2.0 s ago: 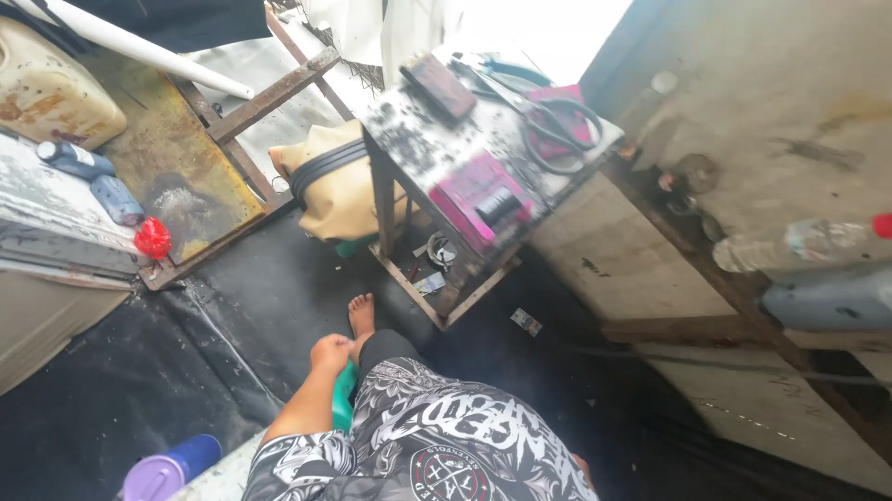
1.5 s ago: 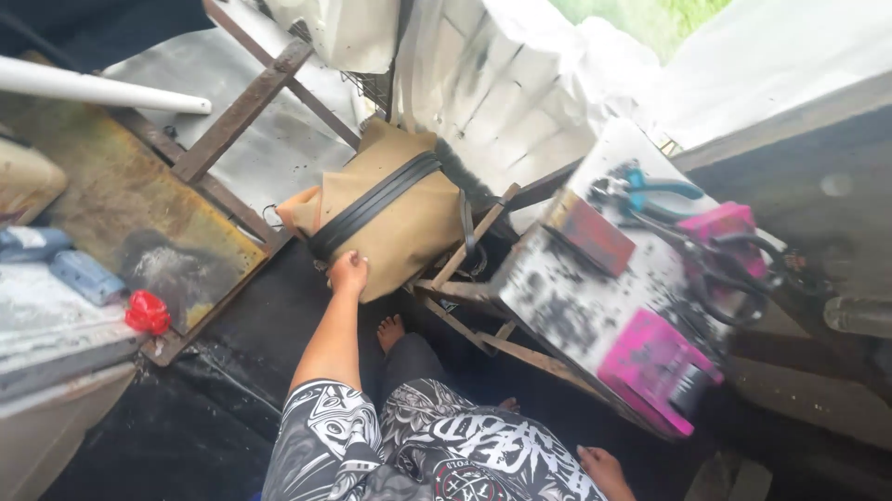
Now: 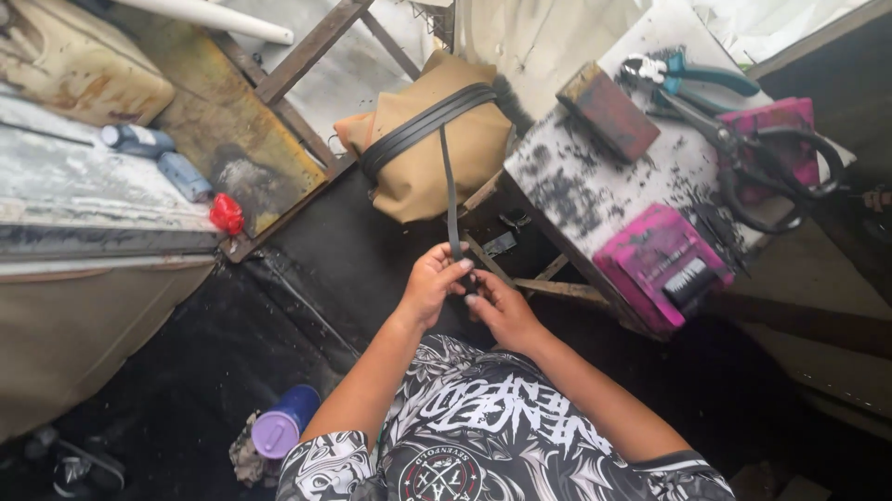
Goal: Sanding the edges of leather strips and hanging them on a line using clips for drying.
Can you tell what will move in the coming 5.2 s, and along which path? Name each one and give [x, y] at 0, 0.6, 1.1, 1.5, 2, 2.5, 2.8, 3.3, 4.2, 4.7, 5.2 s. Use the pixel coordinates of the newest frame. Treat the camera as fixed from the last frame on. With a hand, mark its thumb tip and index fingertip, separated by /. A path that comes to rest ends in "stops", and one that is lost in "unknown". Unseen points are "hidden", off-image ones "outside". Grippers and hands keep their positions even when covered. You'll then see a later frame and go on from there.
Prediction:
black leather strip: [454, 237] [504, 290] [490, 273] [504, 286] [505, 289] [519, 290] [523, 287] [518, 290] [514, 293] [532, 306] [522, 312]
left hand: [469, 261]/[465, 250] [448, 232]/[450, 208] [413, 193]/[421, 168] [407, 189]/[419, 185] [412, 195]/[423, 195] [415, 188]/[419, 173] [404, 176]/[405, 162] [396, 176]/[400, 160] [277, 84]/[277, 85] [250, 102]/[255, 112] [243, 136]/[251, 148]
right hand: [470, 300]/[469, 273] [578, 382]/[574, 352] [594, 370]/[577, 358] [604, 381]/[581, 379] [604, 393]/[590, 381] [630, 412]/[621, 395] [640, 412]/[630, 395] [649, 425]/[641, 408] [719, 485]/[719, 451] outside/[808, 495] outside

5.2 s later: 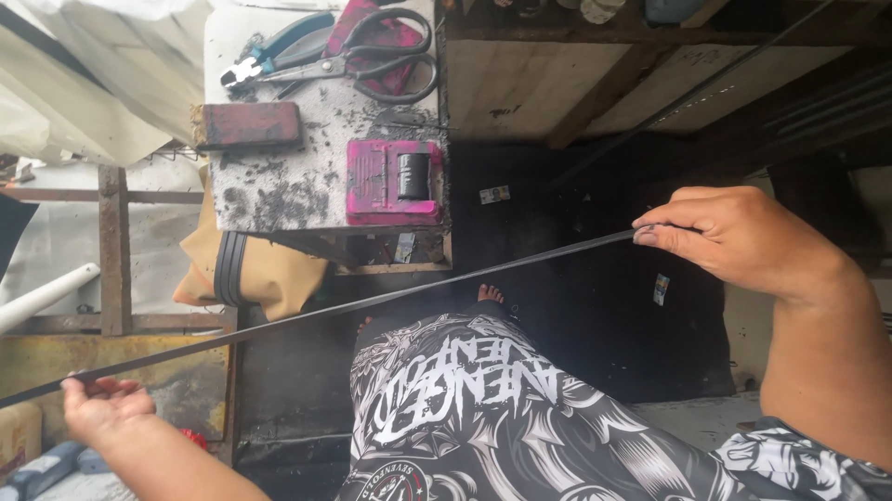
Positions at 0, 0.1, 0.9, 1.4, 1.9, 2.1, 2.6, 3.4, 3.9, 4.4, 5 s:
black leather strip: [376, 299] [371, 303] [453, 311] [487, 265] [496, 250] [486, 247] [428, 255] [281, 318] [293, 337] [298, 349] [285, 357]
reddish-brown sanding block: [248, 125] [248, 125] [248, 125] [248, 125] [248, 125] [248, 125] [248, 125] [248, 125] [248, 132] [303, 271] [310, 324]
left hand: [67, 381]/[85, 382] [75, 384]/[91, 385] [337, 307]/[345, 308] [447, 286]/[451, 271] [427, 281]/[437, 272] [413, 280]/[425, 270] [363, 297]/[374, 283] [265, 326]/[287, 306] [329, 369]/[315, 348] [317, 375]/[282, 340] [298, 390]/[261, 340]
right hand: [647, 241]/[637, 227] [647, 241]/[637, 229] [510, 285]/[513, 274] [557, 257]/[540, 236] [596, 231]/[578, 209] [591, 219]/[578, 200] [528, 201]/[504, 198] [337, 137]/[309, 113] [285, 150]/[264, 106] [352, 252]/[292, 261] [355, 343]/[318, 305]

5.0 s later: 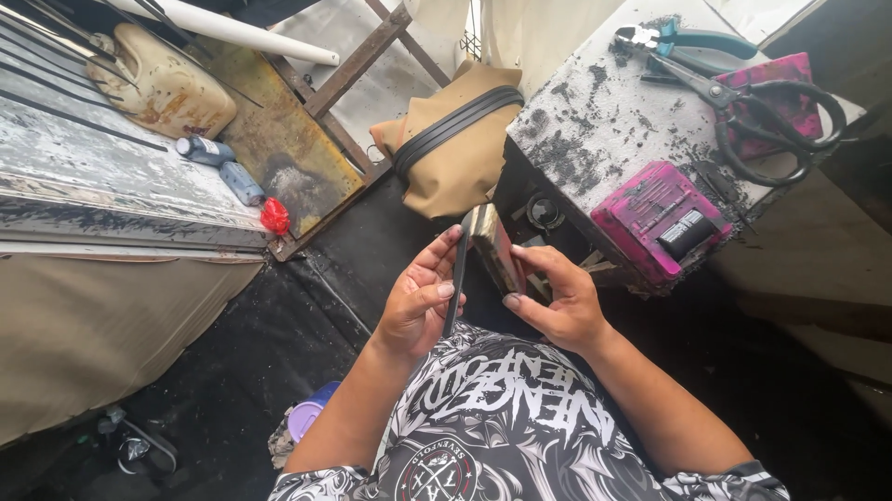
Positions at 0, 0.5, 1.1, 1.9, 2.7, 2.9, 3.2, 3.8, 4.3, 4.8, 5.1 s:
black leather strip: [461, 257] [471, 241] [465, 299] [456, 311] [477, 253] [465, 287] [461, 315] [470, 258] [464, 269] [462, 267] [461, 305]
reddish-brown sanding block: [496, 253] [471, 334] [496, 266] [491, 282] [478, 307] [502, 261] [490, 276] [472, 321] [472, 327] [473, 304] [493, 269]
left hand: [451, 288]/[456, 229] [449, 305]/[465, 237] [461, 291]/[466, 256] [454, 315]/[461, 262] [453, 310]/[462, 254] [454, 319]/[459, 263] [456, 291]/[457, 263] [451, 309]/[461, 243] [458, 278]/[459, 241] [453, 301]/[457, 243] [460, 295]/[466, 262]
right hand: [509, 298]/[515, 247] [502, 345]/[495, 315] [512, 300]/[512, 267] [504, 316]/[504, 284] [498, 330]/[495, 300] [512, 299]/[513, 265] [502, 319]/[500, 283] [498, 335]/[491, 302] [497, 341]/[488, 308] [495, 329]/[488, 297] [509, 301]/[506, 267]

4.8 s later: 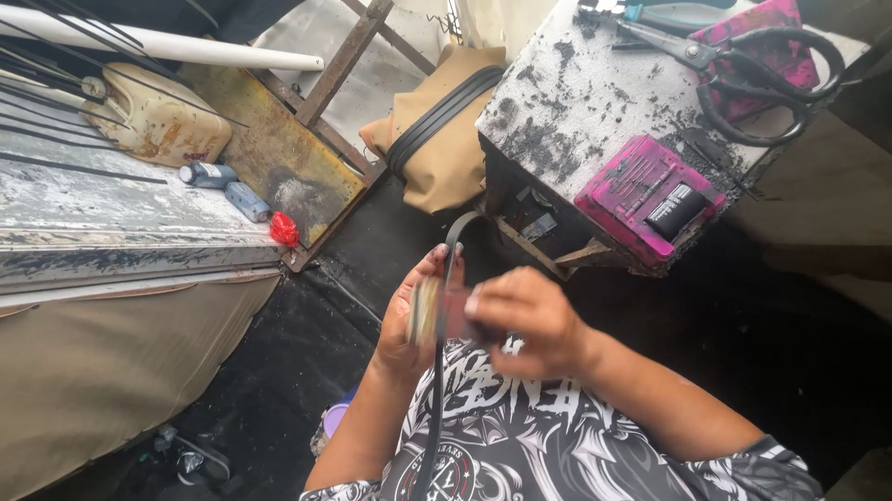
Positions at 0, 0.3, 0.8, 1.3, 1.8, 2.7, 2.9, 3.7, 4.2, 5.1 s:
black leather strip: [447, 271] [452, 309] [451, 277] [453, 305] [450, 273] [450, 316] [447, 298] [447, 298] [445, 305] [450, 305]
reddish-brown sanding block: [454, 313] [473, 273] [460, 333] [479, 268] [457, 331] [473, 286] [482, 255] [465, 300] [481, 262] [485, 258]
left hand: [441, 308]/[440, 247] [448, 299]/[452, 265] [442, 307]/[446, 248] [445, 298]/[447, 269] [436, 304]/[444, 247] [444, 308]/[447, 253] [442, 319]/[442, 260] [444, 301]/[446, 248] [439, 307]/[442, 276] [444, 322]/[445, 269]
right hand: [483, 333]/[470, 303] [496, 302]/[486, 269] [489, 339]/[476, 308] [501, 299]/[492, 265] [486, 333]/[472, 302] [491, 326]/[479, 292] [494, 304]/[485, 268] [491, 330]/[478, 298] [499, 295]/[490, 260] [499, 300]/[491, 264]

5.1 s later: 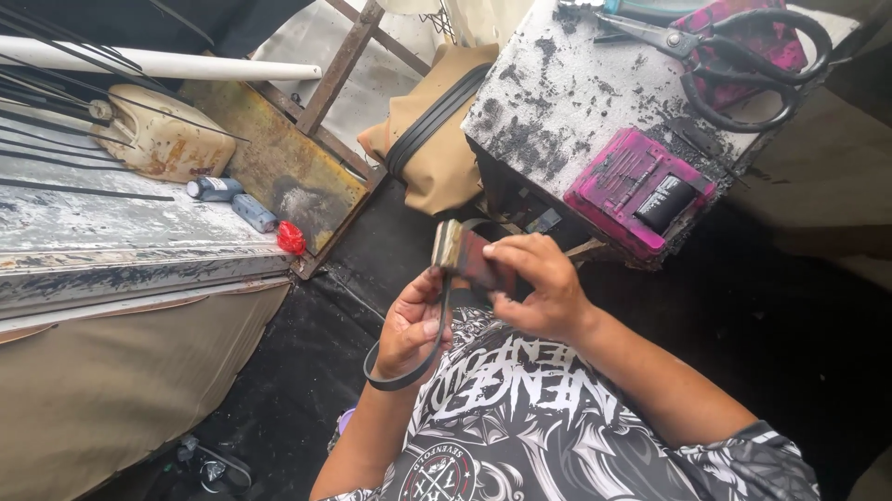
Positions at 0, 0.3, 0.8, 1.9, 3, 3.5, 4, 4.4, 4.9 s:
black leather strip: [445, 306] [443, 293] [448, 317] [444, 293] [445, 325] [444, 330] [442, 331] [449, 333] [428, 363]
reddish-brown sanding block: [474, 257] [451, 343] [472, 284] [455, 339] [475, 278] [469, 274] [470, 278] [481, 259] [460, 328]
right hand: [491, 299]/[480, 264] [482, 346]/[462, 319] [492, 315]/[480, 282] [484, 338]/[466, 309] [499, 307]/[485, 275] [495, 307]/[481, 274] [493, 304]/[483, 272] [502, 288]/[491, 254] [487, 341]/[473, 310]

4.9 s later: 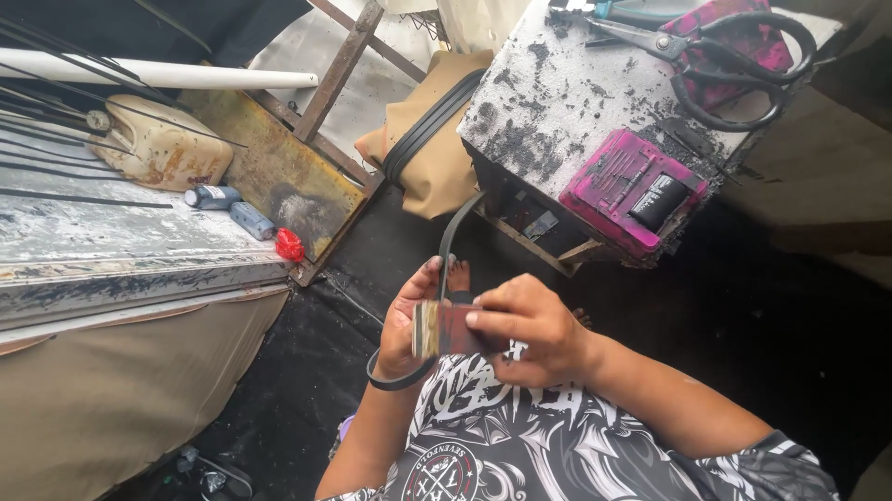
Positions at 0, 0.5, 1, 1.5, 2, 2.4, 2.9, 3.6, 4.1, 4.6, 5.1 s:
black leather strip: [426, 365] [440, 357] [418, 368] [431, 360] [407, 370] [425, 373] [418, 372] [414, 381] [405, 384] [403, 383] [398, 392]
reddish-brown sanding block: [457, 328] [476, 276] [456, 325] [476, 262] [454, 332] [470, 266] [469, 265] [469, 277] [459, 316] [470, 288] [464, 314]
left hand: [436, 321]/[435, 265] [440, 320]/[445, 287] [430, 324]/[433, 258] [440, 324]/[443, 284] [434, 317]/[430, 264] [437, 345]/[436, 284] [438, 328]/[433, 270] [434, 318]/[438, 291] [433, 334]/[436, 279] [439, 321]/[441, 297] [437, 339]/[444, 279]
right hand: [484, 340]/[470, 311] [497, 307]/[486, 273] [489, 340]/[471, 313] [498, 296]/[485, 265] [485, 338]/[468, 312] [493, 293]/[484, 261] [486, 308]/[471, 277] [494, 305]/[479, 274] [492, 322]/[473, 297] [498, 315]/[480, 286] [495, 322]/[478, 297]

